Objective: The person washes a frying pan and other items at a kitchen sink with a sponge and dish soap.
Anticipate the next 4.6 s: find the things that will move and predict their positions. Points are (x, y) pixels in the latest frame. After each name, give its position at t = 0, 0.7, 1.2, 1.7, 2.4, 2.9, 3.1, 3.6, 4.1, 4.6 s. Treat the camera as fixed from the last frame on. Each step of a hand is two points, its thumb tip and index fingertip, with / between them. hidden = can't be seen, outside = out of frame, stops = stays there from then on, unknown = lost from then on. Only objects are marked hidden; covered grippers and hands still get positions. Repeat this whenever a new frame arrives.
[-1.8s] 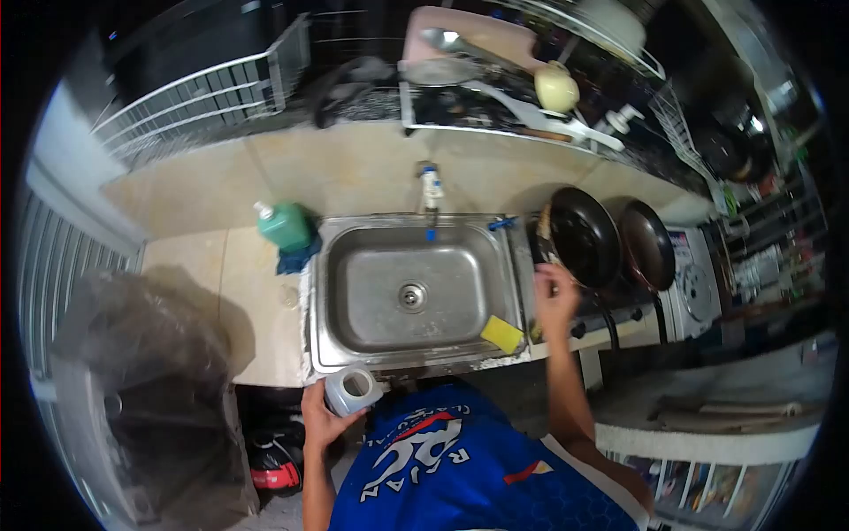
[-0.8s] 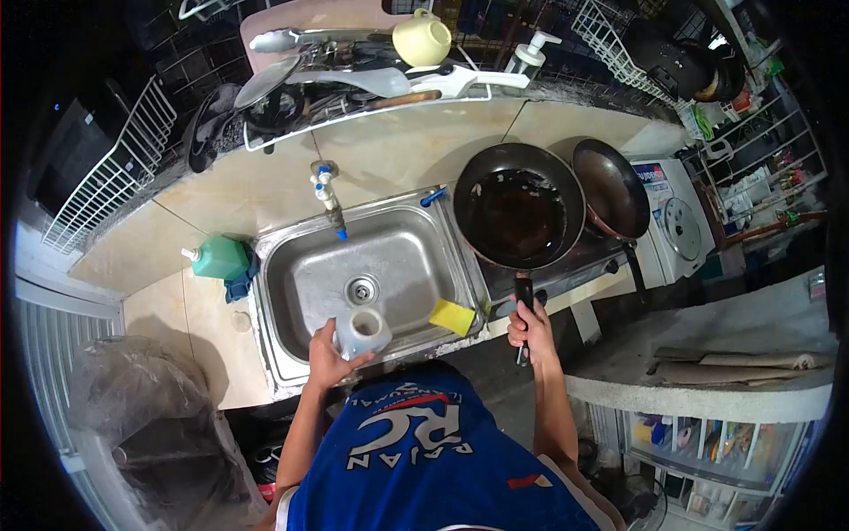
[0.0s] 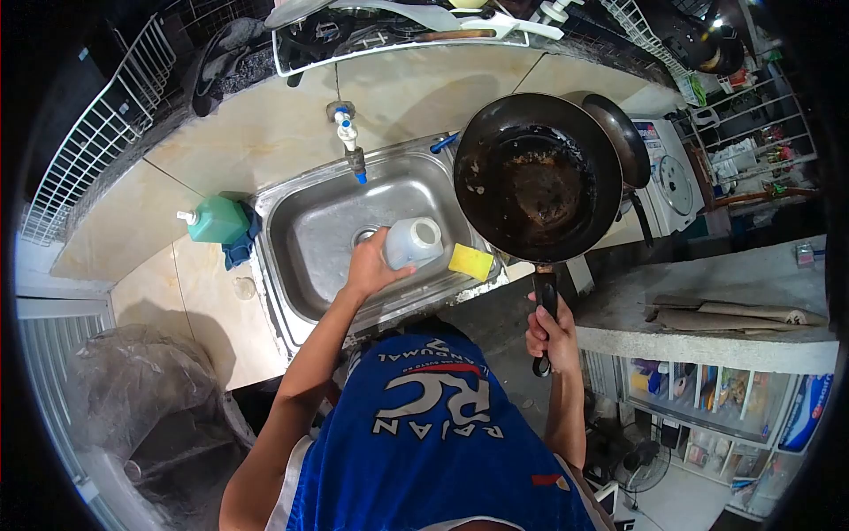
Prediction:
black frying pan with scorched sides: (537, 179) (536, 171) (533, 168) (530, 170) (525, 167) (525, 164) (525, 162) (529, 162) stops
translucent plastic oil bottle: (411, 244) (431, 221) (434, 220) (436, 220) (437, 219) (444, 217) (447, 216) stops
left hand: (411, 269)/(394, 235) (432, 248)/(413, 214) (434, 245)/(417, 212) (435, 247)/(418, 213) (436, 245)/(420, 211) (443, 243)/(425, 214) stops
right hand: (540, 305)/(534, 295) (540, 305)/(537, 294) (537, 305)/(538, 294) (537, 308)/(537, 296) (537, 307)/(539, 295) (539, 304)/(540, 290) (542, 305)/(543, 291) (546, 305)/(548, 293) (551, 308)/(552, 293) (553, 308)/(555, 294)

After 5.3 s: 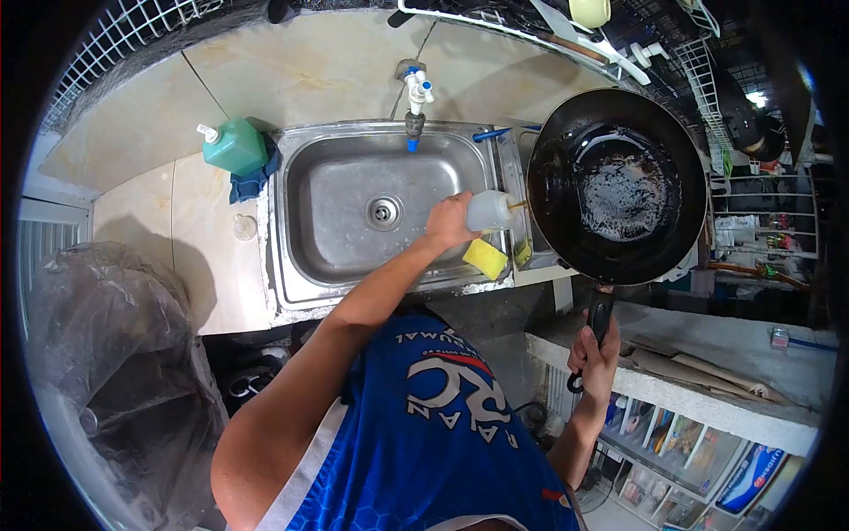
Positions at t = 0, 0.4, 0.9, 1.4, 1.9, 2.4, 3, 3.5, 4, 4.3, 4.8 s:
black frying pan with scorched sides: (616, 189) (620, 188) (623, 187) (625, 187) (626, 187) (626, 187) (629, 188) (630, 187) stops

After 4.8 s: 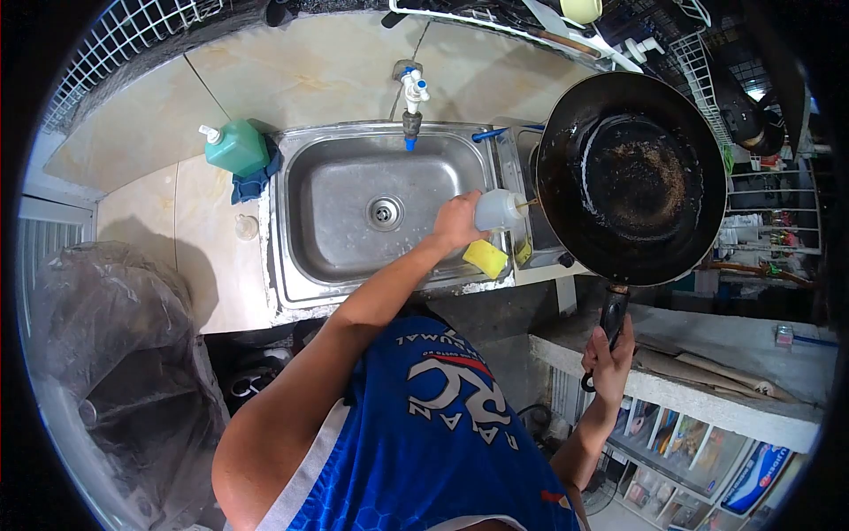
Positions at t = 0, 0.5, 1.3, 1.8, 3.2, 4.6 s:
translucent plastic oil bottle: (498, 209) (500, 209) (502, 207) (502, 207) (511, 205) (514, 203)

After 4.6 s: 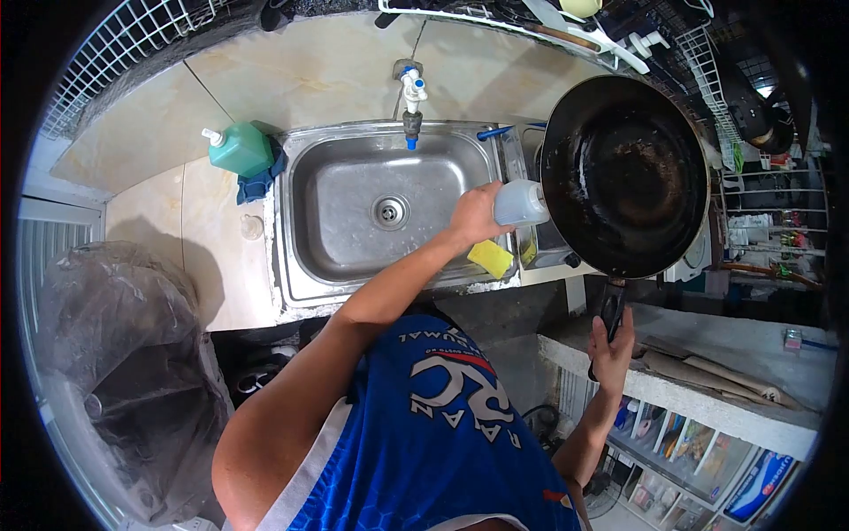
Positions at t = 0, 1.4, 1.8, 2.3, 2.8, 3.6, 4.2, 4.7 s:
black frying pan with scorched sides: (624, 178) (594, 175) stops
translucent plastic oil bottle: (519, 203) (409, 232) (389, 230) (337, 285) (300, 275) (379, 244) (391, 268) (396, 277)
translucent bottle cap: (252, 227) (252, 227) (252, 227) (246, 230) (261, 200) (404, 229) (410, 264) (417, 265)
left hand: (511, 228)/(501, 195) (428, 253)/(401, 230) (406, 251)/(377, 223) (352, 300)/(319, 282) (312, 298)/(283, 268) (384, 279)/(366, 235) (388, 300)/(376, 256) (392, 308)/(388, 264)
right hand: (599, 317)/(606, 308) (623, 260)/(597, 258) (474, 264)/(474, 255) (263, 233)/(242, 241) (256, 230)/(234, 202) (412, 259)/(431, 214) (429, 300)/(393, 257) (420, 305)/(428, 266)

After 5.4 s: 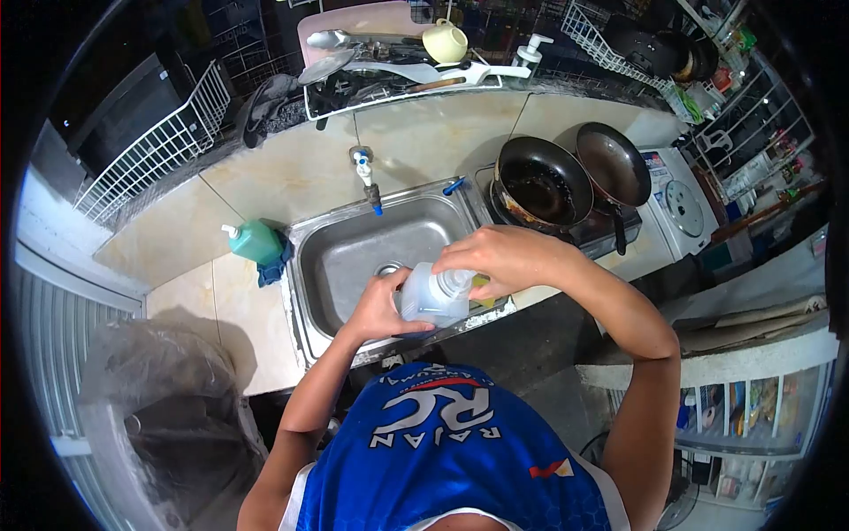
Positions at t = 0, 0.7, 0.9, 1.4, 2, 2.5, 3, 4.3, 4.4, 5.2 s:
translucent plastic oil bottle: (432, 296) (489, 319) (479, 315) (447, 317) (384, 303) (378, 325) (379, 327) (392, 321) stops
translucent bottle cap: (454, 279) (518, 309) (502, 298) (470, 293) (384, 289) (372, 316) (378, 319) (393, 317) (392, 318) (396, 311)
left hand: (429, 326)/(419, 287) (487, 346)/(469, 309) (481, 334)/(456, 309) (452, 339)/(436, 299) (398, 326)/(375, 294) (395, 342)/(375, 318) (399, 349)/(383, 321) (407, 348)/(400, 314) (405, 347)/(397, 312) (404, 343)/(390, 313)
right hand: (476, 295)/(443, 273) (522, 331)/(515, 295) (495, 316)/(516, 289) (486, 307)/(448, 271) (388, 308)/(404, 278) (381, 331)/(379, 305) (381, 338)/(402, 319) (389, 335)/(414, 319) (385, 332)/(416, 327) (398, 334)/(414, 308)

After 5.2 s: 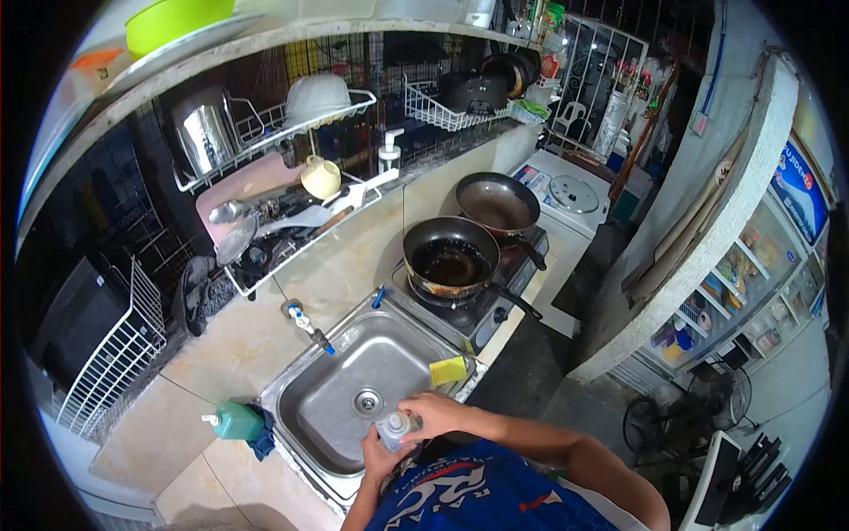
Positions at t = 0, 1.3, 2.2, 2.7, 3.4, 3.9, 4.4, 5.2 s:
black frying pan with scorched sides: (451, 258) (451, 258) (451, 258) (451, 258) (450, 256) (410, 325) (349, 395) (345, 394)
translucent plastic oil bottle: (395, 430) (570, 26) (517, 6) (514, 5) hidden hidden hidden hidden
translucent bottle cap: (395, 422) outside outside outside hidden hidden hidden hidden
left hand: (415, 445)/(389, 428) (466, 354)/(441, 346) (475, 391)/(449, 394) (481, 388)/(455, 390) (437, 403)/(414, 401) (386, 451)/(379, 451) (381, 415)/(401, 421) (376, 412)/(389, 414)
right hand: (407, 440)/(406, 413) (566, 36)/(568, 34) (511, 13)/(519, 14) (534, 18)/(541, 8) (510, 280)/(494, 299) (474, 379)/(469, 382) (385, 416)/(390, 423) (287, 335)/(291, 331)

